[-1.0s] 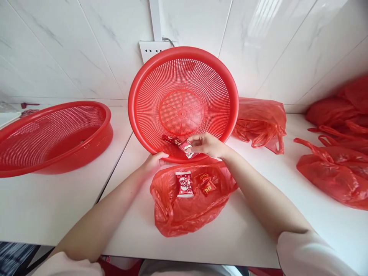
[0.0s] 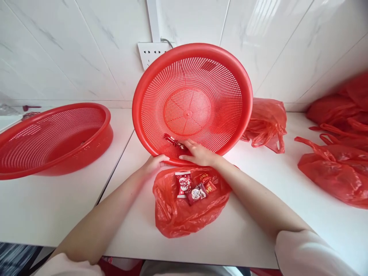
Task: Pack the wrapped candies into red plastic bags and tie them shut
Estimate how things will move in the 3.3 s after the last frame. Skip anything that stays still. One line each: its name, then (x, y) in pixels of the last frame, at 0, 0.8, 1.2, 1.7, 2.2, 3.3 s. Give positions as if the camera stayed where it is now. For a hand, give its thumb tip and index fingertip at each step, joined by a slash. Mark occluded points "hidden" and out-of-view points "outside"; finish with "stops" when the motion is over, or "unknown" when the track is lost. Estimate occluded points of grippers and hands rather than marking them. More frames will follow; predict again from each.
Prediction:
dark red and white candy packet: (179, 145) (185, 152) (188, 153) (173, 187) stops
small red and gold candy: hidden hidden (180, 149) (183, 150) (185, 152) (204, 179)
red wrapped candy: (170, 139) (175, 142) (175, 142) (175, 142) (176, 142) (179, 146)
right hand: (181, 156)/(178, 141) (185, 146)/(184, 148) (184, 147)/(186, 149) (181, 155)/(175, 151) (183, 149)/(182, 148) (182, 153)/(177, 143)

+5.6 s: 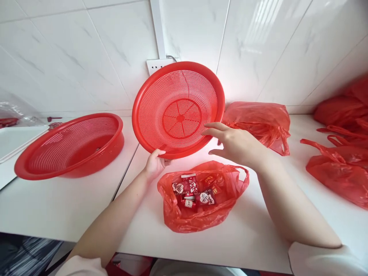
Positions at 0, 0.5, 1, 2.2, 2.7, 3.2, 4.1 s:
red plastic colander: (179, 110) (208, 47) (290, 19) (65, 152) (71, 153) (76, 147) (76, 147)
red plastic colander: (71, 146) (71, 146) (107, 129) hidden hidden (168, 120) (168, 120)
left hand: (165, 152)/(171, 148) (137, 144)/(132, 129) (123, 148)/(129, 136) unknown
right hand: (211, 152)/(203, 136) (243, 116)/(248, 105) (295, 93)/(326, 74) (114, 151)/(112, 140) (96, 156)/(100, 148) (150, 151)/(139, 144) (244, 173)/(243, 160)

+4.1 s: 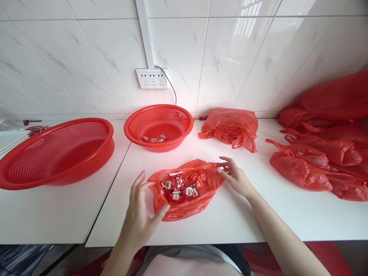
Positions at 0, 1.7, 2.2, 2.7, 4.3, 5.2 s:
red plastic bag: (184, 190) (190, 167) (191, 161) (190, 161) (198, 155) (208, 156)
left hand: (163, 202)/(155, 184) (213, 156)/(210, 119) (206, 128)/(203, 148) (199, 142)/(206, 133) unknown
right hand: (220, 169)/(220, 159) (209, 136)/(200, 136) (208, 134)/(199, 125) (212, 135)/(207, 133) (218, 131)/(206, 131) (204, 165)/(209, 144)

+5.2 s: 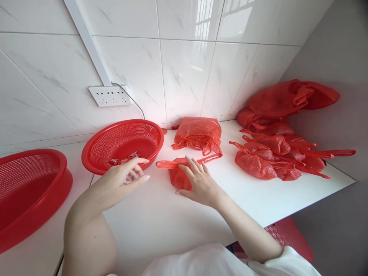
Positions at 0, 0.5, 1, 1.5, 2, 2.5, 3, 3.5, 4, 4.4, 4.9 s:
red plastic bag: (182, 173) (218, 163) (266, 132) hidden hidden hidden hidden hidden hidden hidden hidden
red plastic bag: hidden hidden hidden hidden hidden (161, 162) (146, 163) (137, 184) (158, 179) (172, 181) (177, 178)
bundle of red plastic bags: (198, 135) (198, 135) (198, 135) (196, 135) (183, 158) (195, 167) (212, 144) (207, 136) stops
left hand: (147, 177)/(148, 165) (138, 172)/(138, 163) (128, 172)/(128, 165) (142, 176)/(144, 170) (174, 172)/(174, 156) (156, 152)/(161, 157) (99, 145)/(113, 153) (87, 159)/(134, 187) (123, 191)/(144, 185) (155, 182)/(166, 168) (162, 186)/(167, 173)
right hand: (177, 189)/(179, 164) (231, 160)/(223, 150) (256, 126)/(254, 121) (190, 148)/(188, 147) (192, 148)/(189, 148) (180, 176)/(173, 157) (210, 140)/(207, 126) (191, 147)/(185, 146) (188, 181)/(187, 180) (190, 184)/(190, 178) (199, 169)/(197, 167)

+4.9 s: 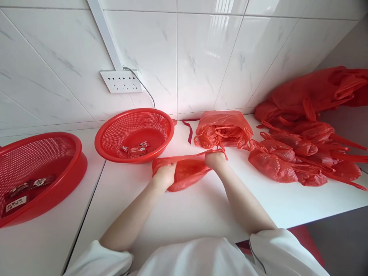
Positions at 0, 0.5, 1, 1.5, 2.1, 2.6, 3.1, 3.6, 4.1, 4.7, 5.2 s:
red plastic colander: (135, 136) (135, 136) (135, 136) (148, 124) (164, 109) (180, 118) (161, 109) (156, 107) (163, 111) (204, 123) (197, 117)
red plastic bag: (185, 171) (181, 170) (163, 184) stops
small dark wrapped candy: hidden hidden hidden hidden (168, 143) (175, 154) (181, 150) (178, 173) (169, 177) stops
small red wrapped candy: hidden hidden hidden hidden (147, 135) (156, 140) (143, 134) (141, 134) (145, 135) (171, 143) (175, 155)
red and white candy packet: hidden hidden hidden hidden (178, 140) (185, 140) (172, 139) (170, 138) (173, 141) (198, 149) (191, 147)
dark red wrapped candy: hidden hidden hidden hidden (173, 130) (181, 136) (168, 129) (166, 128) (170, 131) (196, 143) (191, 140)
flat red candy packet: hidden hidden hidden hidden (160, 137) (169, 143) (159, 136) (156, 135) (160, 138) (169, 141) (178, 144)
left hand: (170, 177)/(175, 165) (164, 179)/(174, 163) (118, 139)/(109, 134) unknown
right hand: (209, 164)/(207, 162) (197, 173)/(185, 160) (190, 179)/(180, 164) (189, 172)/(181, 161) (195, 147)/(190, 146) (178, 158)/(173, 152) (188, 149)/(185, 149) (180, 167)/(178, 170) (187, 155)/(185, 158) (178, 155)/(174, 140) (178, 159)/(170, 153)

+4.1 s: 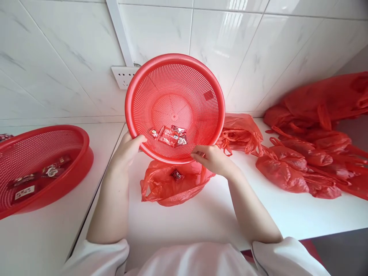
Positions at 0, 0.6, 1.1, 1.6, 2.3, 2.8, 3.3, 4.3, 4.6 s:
red plastic colander: (175, 109) (218, 124) (210, 117) (169, 97) (175, 99) (202, 123) (202, 126) (172, 109) (169, 105)
small red wrapped candy: (154, 133) (181, 143) (183, 155) (188, 154) (171, 193) stops
red and white candy packet: (181, 140) (208, 151) (200, 147) (179, 134) (184, 136) (190, 147) (197, 157) (194, 144) (192, 158)
dark red wrapped candy: (178, 130) (206, 144) (201, 140) (175, 123) (180, 126) hidden hidden (182, 149) (183, 146)
flat red candy packet: (168, 136) (178, 140) (186, 144) (165, 131) (169, 134) (184, 149) (176, 147) (165, 148) (165, 146)
left hand: (148, 140)/(150, 136) (174, 153)/(175, 150) (165, 149)/(165, 148) (141, 138)/(138, 136) (144, 138)/(144, 134) (162, 146)/(163, 146) (164, 147)/(167, 146) (140, 138)/(142, 135) (139, 137)/(139, 135)
right hand: (194, 156)/(192, 158) (185, 155)/(181, 139) (185, 159)/(177, 153) (190, 158)/(183, 155) (185, 176)/(172, 168) (189, 153)/(188, 140) (198, 142)/(190, 136) (196, 147)/(194, 144) (193, 159)/(191, 158)

